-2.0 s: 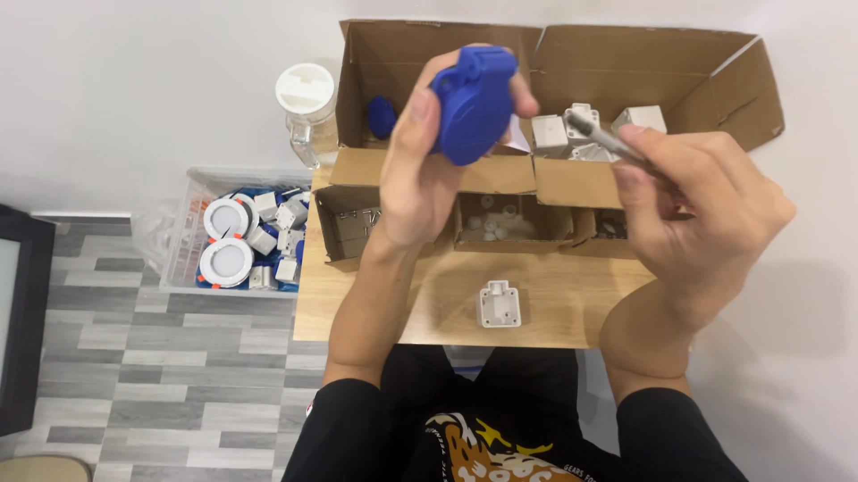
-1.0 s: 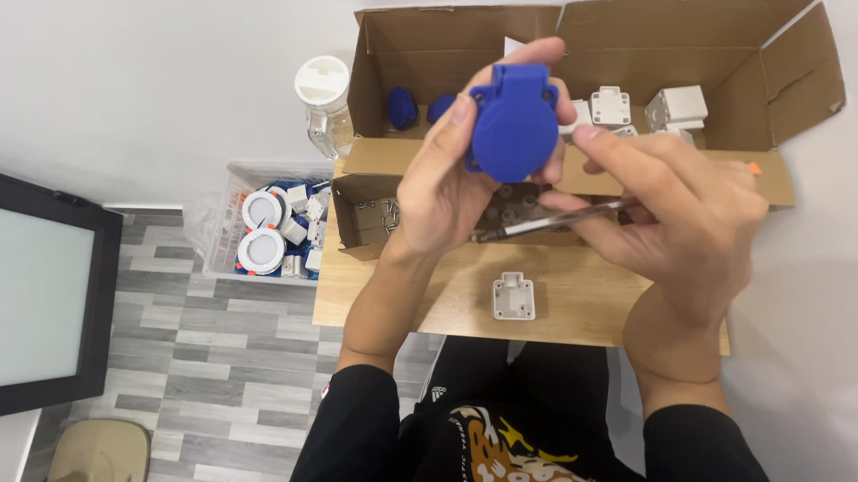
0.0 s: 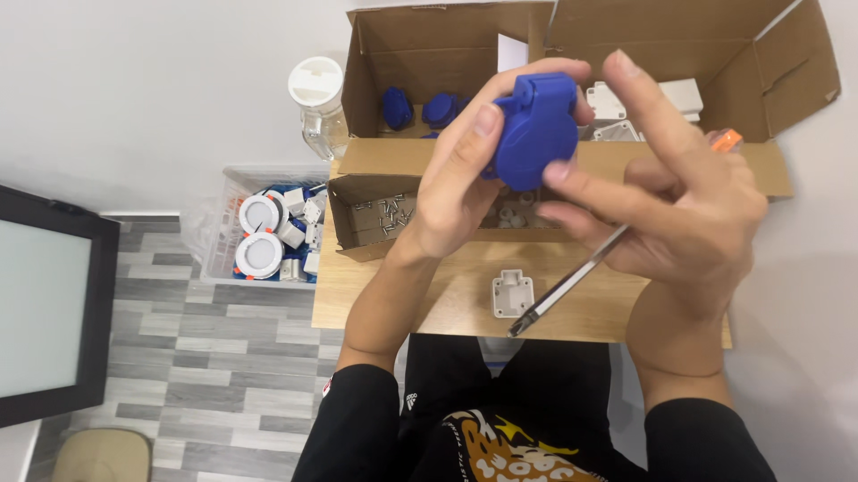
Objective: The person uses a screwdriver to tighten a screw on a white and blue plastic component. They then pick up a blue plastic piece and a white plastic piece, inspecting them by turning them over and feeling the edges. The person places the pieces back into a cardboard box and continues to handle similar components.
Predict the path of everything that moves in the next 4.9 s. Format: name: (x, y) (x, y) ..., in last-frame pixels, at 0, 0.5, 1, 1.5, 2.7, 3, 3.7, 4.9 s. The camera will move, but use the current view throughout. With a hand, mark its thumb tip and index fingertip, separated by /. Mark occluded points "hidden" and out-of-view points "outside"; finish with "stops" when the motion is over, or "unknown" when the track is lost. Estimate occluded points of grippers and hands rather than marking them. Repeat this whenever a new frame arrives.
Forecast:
blue flip-lid socket with black back: (535, 133) (544, 149) (514, 160) (518, 153) (509, 140) (529, 161) (546, 154) (557, 156)
orange-handled screwdriver: (625, 230) (619, 213) (638, 197) (672, 181) (664, 208) (665, 214) (681, 201) (683, 208)
left hand: (494, 110)/(578, 74) (513, 134)/(570, 87) (471, 102)/(561, 109) (469, 103)/(567, 114) (532, 172)/(527, 64) (572, 198)/(547, 91) (583, 199)/(553, 96) (556, 196)/(550, 98)
right hand: (550, 194)/(552, 169) (531, 173)/(569, 133) (573, 242)/(570, 139) (621, 186)/(571, 123) (592, 172)/(624, 104) (607, 182)/(611, 101) (587, 153)/(615, 117) (598, 170)/(622, 118)

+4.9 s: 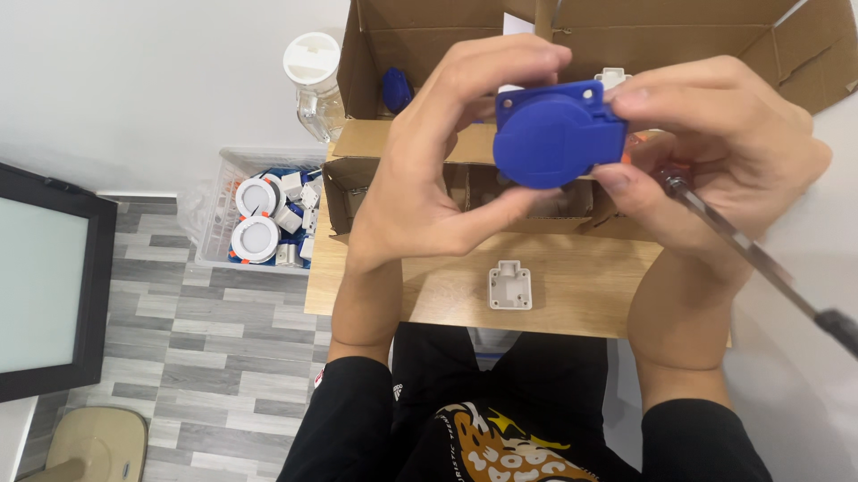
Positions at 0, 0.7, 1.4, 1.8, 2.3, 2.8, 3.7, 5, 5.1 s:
blue flip-lid socket with black back: (555, 135) (556, 129) (544, 126) (423, 59) (414, 61) (421, 75) (422, 105) stops
orange-handled screwdriver: (689, 198) (698, 198) (691, 198) (602, 218) (544, 288) (526, 270) (686, 237) (652, 245) (650, 245)
white square plastic housing: (509, 287) (509, 287) (509, 287) (509, 287) (509, 287) (499, 293) (622, 173) (617, 166) (615, 164)
left hand: (553, 180)/(550, 69) (532, 146)/(563, 116) (553, 160)/(547, 72) (471, 86)/(432, 25) (447, 69)/(438, 17) (444, 95)/(435, 53) (587, 212)/(612, 102) (584, 215)/(618, 91) (580, 217)/(617, 90)
right hand: (600, 154)/(629, 98) (624, 137)/(621, 76) (596, 147)/(642, 85) (516, 223)/(514, 184) (504, 320)/(487, 279) (507, 286)/(499, 275) (588, 206)/(632, 130) (580, 209)/(597, 170) (581, 206)/(595, 171)

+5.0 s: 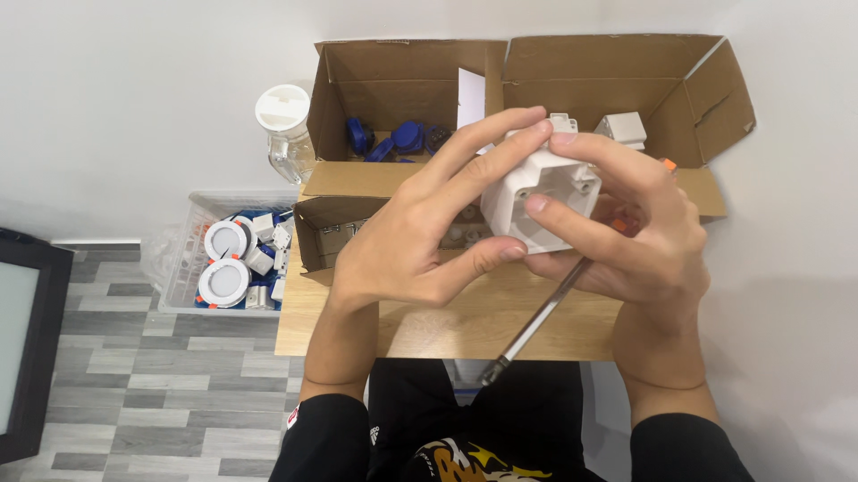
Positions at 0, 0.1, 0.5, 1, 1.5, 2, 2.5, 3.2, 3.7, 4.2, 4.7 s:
orange-handled screwdriver: (586, 264) (584, 264) (578, 254) (576, 252) (574, 251) (572, 251) (572, 250) (572, 253) (572, 252) (568, 252) (560, 252)
white square plastic housing: (543, 195) (542, 194) (533, 180) (535, 177) (528, 175) (531, 175) (538, 169) (543, 170) (548, 167) (546, 165) (537, 161)
left hand: (523, 239)/(539, 135) (519, 241)/(538, 134) (517, 227)/(531, 126) (515, 226)/(529, 126) (510, 225)/(526, 125) (511, 226)/(524, 127) (513, 222)/(523, 125) (516, 222)/(525, 125) (519, 225)/(529, 124) (520, 219)/(529, 124) (517, 214)/(525, 120)
right hand: (524, 235)/(534, 200) (524, 232)/(532, 201) (515, 234)/(532, 184) (514, 221)/(528, 190) (511, 222)/(526, 186) (519, 220)/(527, 188) (512, 227)/(527, 177) (519, 219)/(527, 185) (516, 223)/(525, 181) (522, 206)/(523, 186) (521, 198)/(516, 179)

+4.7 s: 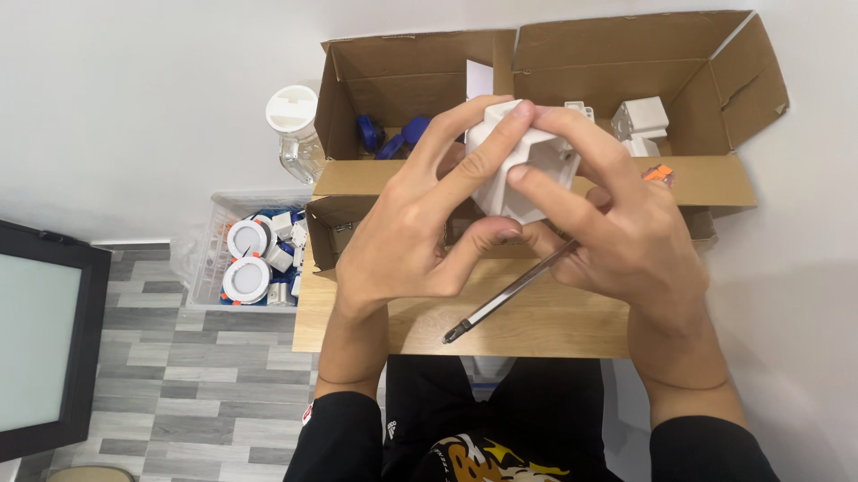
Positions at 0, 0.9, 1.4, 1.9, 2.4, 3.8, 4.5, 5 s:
orange-handled screwdriver: (566, 250) (570, 259) (568, 260) (573, 257) (575, 258) (605, 269) stops
white square plastic housing: (523, 163) (531, 174) (531, 174) (530, 173) (530, 185) (507, 212) stops
left hand: (519, 213)/(524, 116) (510, 223)/(523, 121) (510, 222)/(524, 120) (510, 223)/(525, 118) (485, 207)/(517, 118) (525, 256)/(502, 203) (532, 253)/(520, 230) (524, 246)/(515, 222)
right hand: (525, 195)/(518, 176) (525, 214)/(518, 193) (526, 207)/(519, 191) (526, 213)/(531, 185) (517, 238)/(548, 206) (529, 234)/(590, 214) (540, 221)/(590, 214) (544, 225)/(584, 203)

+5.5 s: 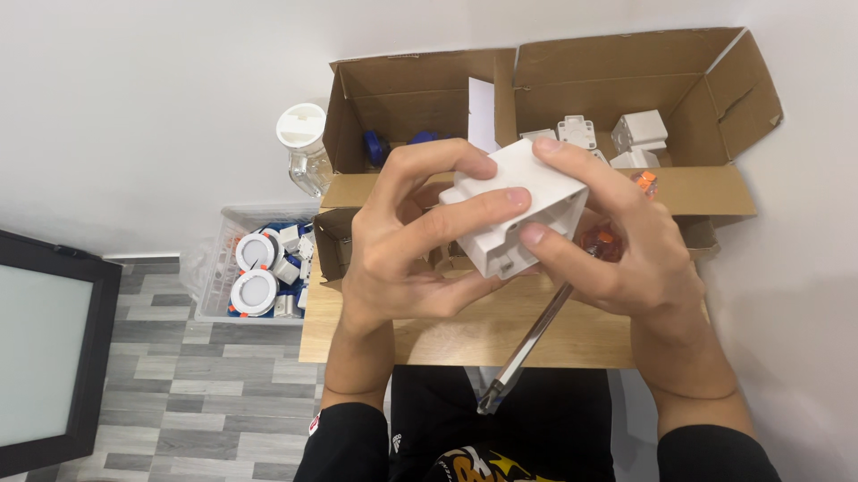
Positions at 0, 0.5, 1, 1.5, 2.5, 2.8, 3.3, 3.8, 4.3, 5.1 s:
left hand: (522, 244)/(514, 197) (516, 237)/(512, 196) (525, 240)/(515, 194) (516, 235)/(517, 193) (507, 230)/(513, 179) (506, 229)/(513, 180) (506, 230)/(511, 178) (497, 235)/(505, 179) (504, 231)/(508, 181) (503, 231)/(507, 177)
right hand: (541, 213)/(531, 222) (538, 216)/(522, 222) (531, 219)/(529, 220) (534, 208)/(520, 217) (536, 203)/(515, 212) (530, 206)/(513, 214) (522, 212)/(515, 207) (523, 221)/(518, 211) (528, 224)/(518, 212) (528, 211)/(514, 211)

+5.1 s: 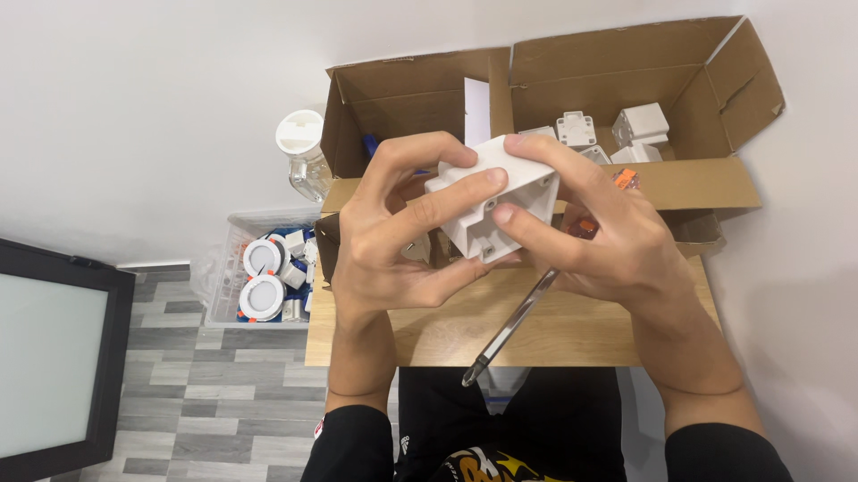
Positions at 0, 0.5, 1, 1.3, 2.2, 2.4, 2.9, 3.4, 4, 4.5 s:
orange-handled screwdriver: (551, 276) (551, 276) (552, 273) (553, 273) (553, 272) (552, 271) (551, 266) (551, 269) (556, 262) (662, 242)
white square plastic housing: (495, 199) (494, 202) (493, 199) (493, 200) (494, 199) (493, 197) (492, 195) (492, 196) (498, 192) (468, 175)
left hand: (494, 231)/(492, 177) (495, 234)/(491, 182) (502, 231)/(495, 179) (503, 232)/(495, 180) (498, 231)/(499, 178) (495, 224)/(498, 174) (495, 223)/(493, 170) (491, 225)/(491, 171) (508, 231)/(491, 164) (492, 217)/(434, 140)
right hand: (518, 210)/(502, 210) (524, 212)/(510, 214) (511, 224)/(507, 204) (529, 210)/(507, 206) (540, 199)/(504, 206) (551, 198)/(505, 205) (550, 203)/(505, 198) (538, 202)/(503, 198) (557, 191)/(498, 196) (587, 175)/(612, 185)

